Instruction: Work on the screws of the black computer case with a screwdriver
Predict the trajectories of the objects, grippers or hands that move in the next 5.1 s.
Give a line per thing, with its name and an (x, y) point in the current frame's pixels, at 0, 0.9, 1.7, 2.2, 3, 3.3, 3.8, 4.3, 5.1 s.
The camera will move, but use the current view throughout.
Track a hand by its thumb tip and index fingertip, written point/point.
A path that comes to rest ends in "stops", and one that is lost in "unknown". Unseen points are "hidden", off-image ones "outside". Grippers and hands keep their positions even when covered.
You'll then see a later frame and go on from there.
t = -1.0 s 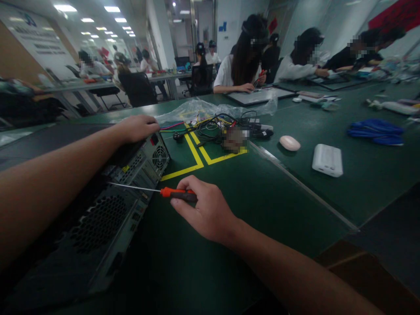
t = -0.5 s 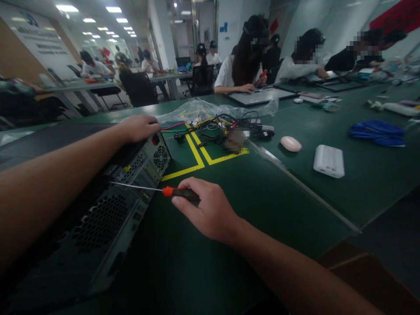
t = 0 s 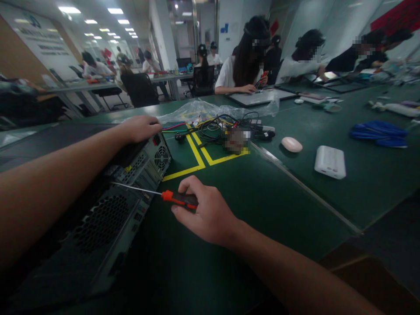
right hand: (171, 210)/(179, 198) (172, 208)/(179, 200) (170, 203)/(179, 201) (167, 209)/(176, 197) (173, 207)/(177, 200) (173, 207)/(177, 199) (171, 207)/(178, 200) (167, 202)/(176, 203) (171, 208)/(177, 201)

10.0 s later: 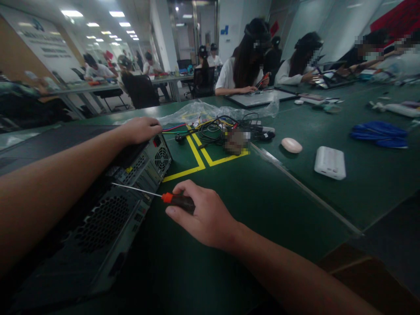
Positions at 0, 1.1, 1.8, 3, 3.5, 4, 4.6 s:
right hand: (164, 210)/(171, 201) (171, 208)/(174, 201) (169, 207)/(173, 201) (171, 207)/(174, 200) (170, 207)/(174, 200) (171, 205)/(174, 199) (171, 204)/(175, 199)

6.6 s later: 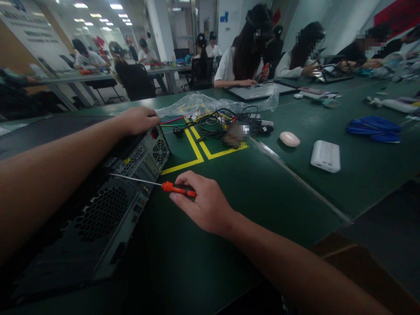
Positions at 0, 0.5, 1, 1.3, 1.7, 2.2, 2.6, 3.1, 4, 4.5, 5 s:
right hand: (168, 195)/(174, 191) (167, 197)/(173, 185) (173, 196)/(177, 189) (172, 196)/(177, 190) (171, 196)/(177, 189) (169, 194)/(176, 190) (168, 195)/(173, 185) (173, 195)/(177, 189) (174, 195)/(179, 189) (174, 194)/(179, 189) (172, 187)/(174, 192)

